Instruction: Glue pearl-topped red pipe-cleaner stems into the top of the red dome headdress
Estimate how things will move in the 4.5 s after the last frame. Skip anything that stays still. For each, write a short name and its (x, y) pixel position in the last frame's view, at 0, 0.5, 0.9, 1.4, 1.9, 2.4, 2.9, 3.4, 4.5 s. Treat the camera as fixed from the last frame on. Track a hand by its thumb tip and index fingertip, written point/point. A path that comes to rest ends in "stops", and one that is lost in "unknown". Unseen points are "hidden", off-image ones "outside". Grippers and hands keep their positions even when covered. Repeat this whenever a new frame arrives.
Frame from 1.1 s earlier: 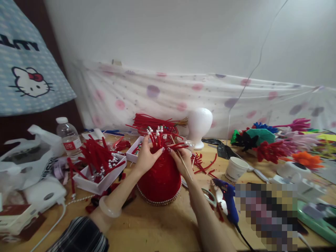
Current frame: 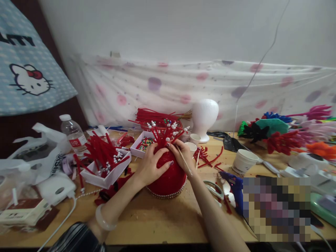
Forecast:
thin wooden stick: (183, 158) (184, 157) (188, 160) (187, 162) (187, 161) (186, 159) (186, 159) (186, 161) (192, 159)
left hand: (168, 161)/(168, 150) (168, 162)/(169, 149) (169, 160)/(167, 150) (167, 160)/(166, 150) (168, 158)/(166, 150) (167, 158)/(167, 150) (168, 162)/(168, 152) (163, 153)/(166, 149) (166, 159)/(167, 149)
right hand: (167, 143)/(168, 148) (169, 143)/(168, 148) (172, 145)/(171, 147) (174, 144)/(170, 144) (173, 145)/(170, 145) (172, 146)/(169, 146) (173, 146)/(169, 146) (172, 147)/(169, 146) (181, 144)/(177, 143)

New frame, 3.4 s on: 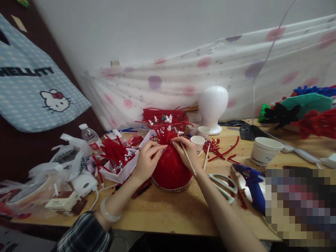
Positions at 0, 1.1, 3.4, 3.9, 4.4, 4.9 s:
blue hot glue gun: (254, 183) (254, 183) hidden (184, 136) stops
thin wooden stick: (187, 155) (194, 153) (201, 159) stops
left hand: (164, 150)/(167, 145) (169, 155)/(170, 145) (160, 132)/(157, 125) (160, 132)/(159, 131) stops
right hand: (173, 142)/(171, 142) (183, 139)/(179, 138) unknown

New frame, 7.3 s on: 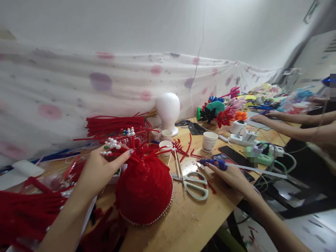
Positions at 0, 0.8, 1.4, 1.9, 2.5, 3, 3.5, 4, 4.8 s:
bunch of pearl-topped red pipe-cleaner stems: (125, 144) (130, 143) (129, 139) (134, 139) stops
left hand: (131, 151)/(130, 151) (130, 150)/(130, 150) (132, 148)/(128, 147) (135, 149)/(132, 143) (143, 149)/(141, 146) (138, 153)/(138, 153) (140, 152)/(138, 154) (140, 152)/(142, 150) (140, 152)/(137, 151)
right hand: (209, 163)/(215, 172) (155, 139)/(157, 146) (140, 149)/(142, 147) (143, 145)/(142, 147) (144, 148)/(142, 147) (145, 153)/(143, 152) stops

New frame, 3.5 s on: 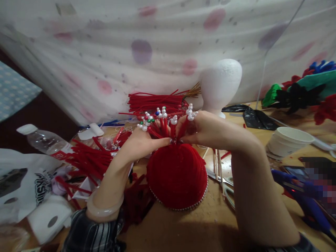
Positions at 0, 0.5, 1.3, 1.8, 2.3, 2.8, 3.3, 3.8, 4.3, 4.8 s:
left hand: (174, 139)/(172, 141) (175, 138)/(177, 136) (174, 138)/(171, 136) (179, 135)/(174, 135) (176, 132)/(172, 134) (177, 131)/(171, 131) (179, 131)/(175, 131) (178, 132)/(177, 136) (177, 132)/(179, 134) (177, 132)/(179, 130)
right hand: (181, 140)/(179, 140) (182, 139)/(178, 139) (181, 138)/(176, 138) (181, 135)/(175, 135) (180, 135)/(178, 136) (179, 133)/(176, 133) (179, 136)/(176, 136) (181, 138)/(180, 141) stops

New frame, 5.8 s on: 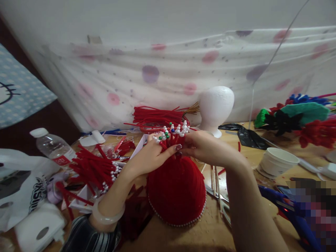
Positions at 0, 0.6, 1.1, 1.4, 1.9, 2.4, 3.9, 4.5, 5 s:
left hand: (179, 146)/(176, 154) (179, 144)/(173, 157) (179, 145)/(175, 156) (179, 145)/(175, 154) (177, 144)/(175, 158) (177, 144)/(176, 155) (177, 144)/(178, 152) (179, 148)/(174, 138) (174, 152)/(177, 145)

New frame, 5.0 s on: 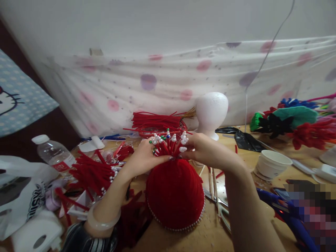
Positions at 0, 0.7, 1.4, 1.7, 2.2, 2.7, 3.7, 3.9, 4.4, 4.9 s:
left hand: (171, 156)/(174, 149) (169, 154)/(166, 148) (169, 158)/(167, 146) (168, 155)/(166, 138) (168, 153)/(165, 137) (170, 155)/(168, 135) (168, 146)/(173, 130) (167, 146)/(172, 132) (166, 145)/(160, 123) (168, 147)/(165, 126)
right hand: (179, 154)/(174, 158) (180, 154)/(179, 159) (176, 159)/(171, 157) (175, 156)/(171, 156) (177, 157)/(172, 157) (179, 155)/(173, 153) (177, 151)/(176, 155) (180, 150)/(181, 156) (181, 150)/(179, 149) (181, 148)/(178, 144)

